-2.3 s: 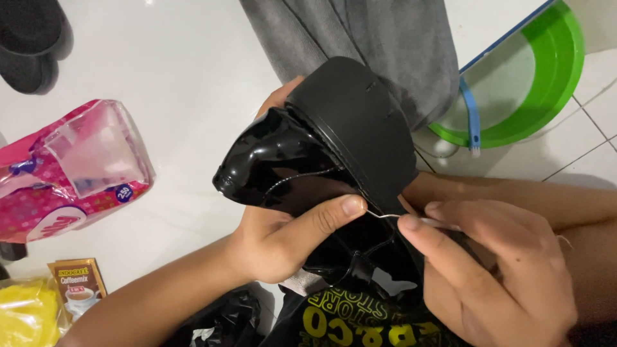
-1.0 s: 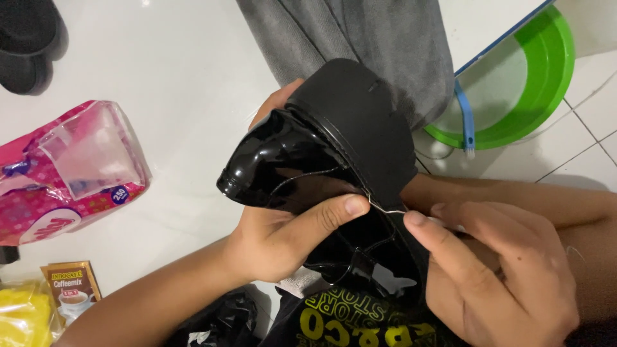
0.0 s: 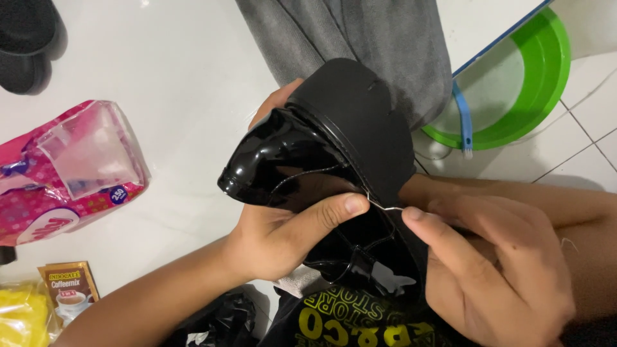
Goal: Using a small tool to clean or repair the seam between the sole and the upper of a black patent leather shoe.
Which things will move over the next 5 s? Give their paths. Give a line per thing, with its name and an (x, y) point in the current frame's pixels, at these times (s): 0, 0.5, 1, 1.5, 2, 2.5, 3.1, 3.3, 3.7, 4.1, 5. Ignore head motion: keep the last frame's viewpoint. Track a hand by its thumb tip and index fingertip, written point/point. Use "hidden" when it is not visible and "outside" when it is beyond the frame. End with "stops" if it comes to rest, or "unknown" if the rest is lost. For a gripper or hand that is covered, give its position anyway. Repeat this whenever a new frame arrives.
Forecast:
left hand: (356, 206)/(361, 207) (356, 204)/(343, 168) (361, 202)/(299, 88) (361, 202)/(298, 88) (357, 201)/(297, 87) (356, 201)/(299, 86) (357, 200)/(300, 88) (358, 198)/(301, 88) (358, 200)/(300, 86) (359, 199)/(300, 87) (360, 196)/(306, 86)
right hand: (418, 216)/(412, 219) (425, 215)/(412, 218) (422, 213)/(411, 215) (419, 210)/(412, 216) (424, 218)/(411, 216) (424, 215)/(409, 216) (423, 216)/(409, 215) (427, 216)/(413, 214) (422, 215)/(412, 216) (425, 219)/(412, 214) (433, 217)/(416, 214)

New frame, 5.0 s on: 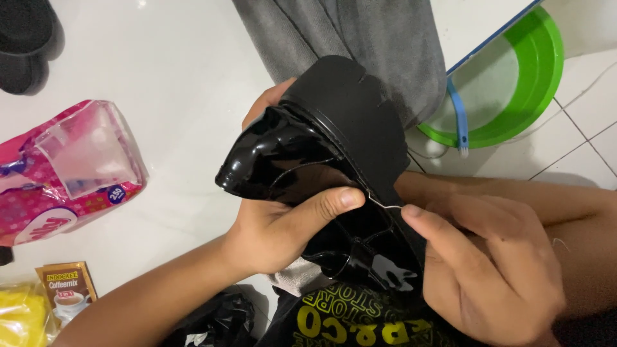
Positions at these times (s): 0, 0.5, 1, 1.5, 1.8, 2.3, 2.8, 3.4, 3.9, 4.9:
right hand: (430, 215)/(413, 211) (425, 215)/(410, 211) (425, 212)/(409, 214) (425, 214)/(408, 213) (428, 215)/(409, 210) (426, 214)/(410, 210) (427, 212)/(410, 210) (424, 207)/(409, 206) (417, 209)/(408, 205) (426, 212)/(413, 208)

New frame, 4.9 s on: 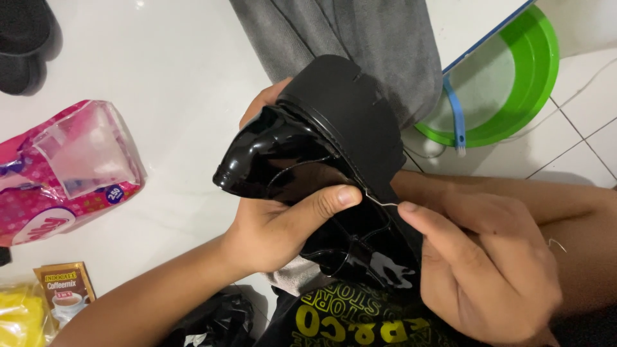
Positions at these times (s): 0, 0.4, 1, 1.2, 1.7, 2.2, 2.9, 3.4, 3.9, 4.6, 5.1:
black patent leather shoe: (337, 177) (336, 179) (336, 179) (335, 179) (329, 177) (331, 177) (334, 172) (333, 169) (336, 186) (331, 190) (336, 241)
metal dental pick tool: (461, 223) (459, 218) (464, 212) (464, 213) (442, 210) (440, 197) (481, 216) (472, 214) (439, 193) (477, 220) (457, 251)
left hand: (354, 191)/(301, 87) (353, 193)/(304, 87) (353, 193)/(298, 85) (352, 192)/(299, 86) (348, 192)/(285, 84) (347, 190)/(284, 83) (344, 182)/(305, 81) (342, 177)/(311, 95) (337, 174)/(320, 119) (332, 174)/(297, 71) (341, 273)/(357, 228)
right hand: (422, 212)/(409, 208) (418, 206)/(407, 204) (420, 204)/(413, 199) (420, 208)/(413, 197) (383, 190)/(374, 182) (387, 192)/(386, 183) (391, 194)/(406, 176) (408, 177)/(374, 172) (403, 160)/(388, 171) (418, 215)/(425, 210) (387, 251)/(415, 247)

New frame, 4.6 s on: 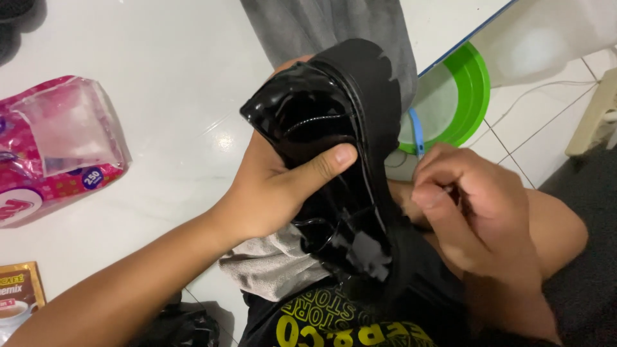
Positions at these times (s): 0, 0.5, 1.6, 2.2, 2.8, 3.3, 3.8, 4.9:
black patent leather shoe: (345, 172) (341, 224) stops
metal dental pick tool: (461, 198) (443, 227) (450, 228) (447, 235) (446, 239) (446, 234) (448, 233) (451, 228)
left hand: (349, 156)/(319, 65) (348, 251)/(358, 212) (341, 240)/(357, 227) (338, 242)/(344, 236) (339, 243)/(338, 240) (339, 243)/(337, 243) (339, 243)/(339, 241) (337, 243)/(347, 234)
right hand: (412, 198)/(418, 192) (381, 235)/(410, 225) (431, 251)/(396, 237) (404, 256)/(386, 252) (399, 246)/(384, 248) (396, 247)/(383, 247) (402, 235)/(386, 245) (413, 251)/(389, 237)

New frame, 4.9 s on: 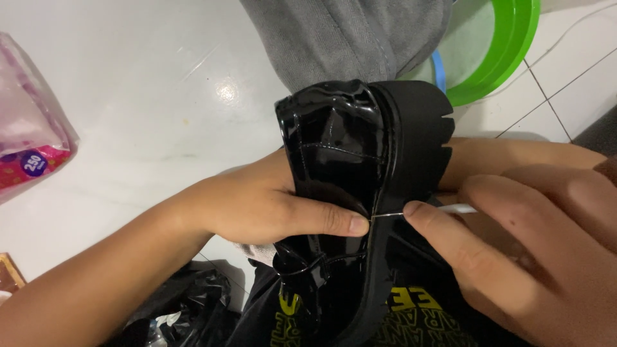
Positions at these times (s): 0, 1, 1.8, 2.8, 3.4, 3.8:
left hand: (350, 226)/(361, 213) (352, 229)/(355, 221) (352, 227)/(354, 220) (351, 227)/(352, 221) stops
right hand: (444, 233)/(414, 217) (443, 229)/(414, 214) (449, 224)/(415, 217) (450, 225)/(412, 215) (446, 218)/(414, 215) (448, 227)/(412, 215)

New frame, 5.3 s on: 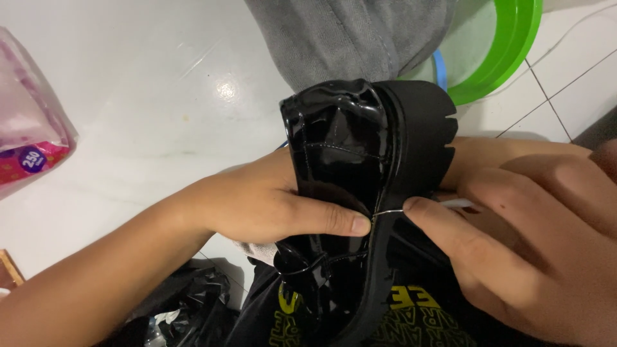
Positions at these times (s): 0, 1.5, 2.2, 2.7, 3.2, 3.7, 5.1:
metal dental pick tool: (499, 201) (473, 245) (487, 235) (487, 230) (510, 210) (504, 206) (500, 204)
left hand: (352, 225)/(348, 224) (348, 222)/(345, 217) (348, 226)/(346, 222) (342, 223)/(351, 212) (348, 222)/(345, 222) stops
right hand: (452, 223)/(416, 215) (397, 235)/(381, 205) (427, 238)/(424, 241) (409, 233)/(418, 206) (455, 214)/(438, 215) (440, 226)/(421, 218) (426, 210)/(416, 217)

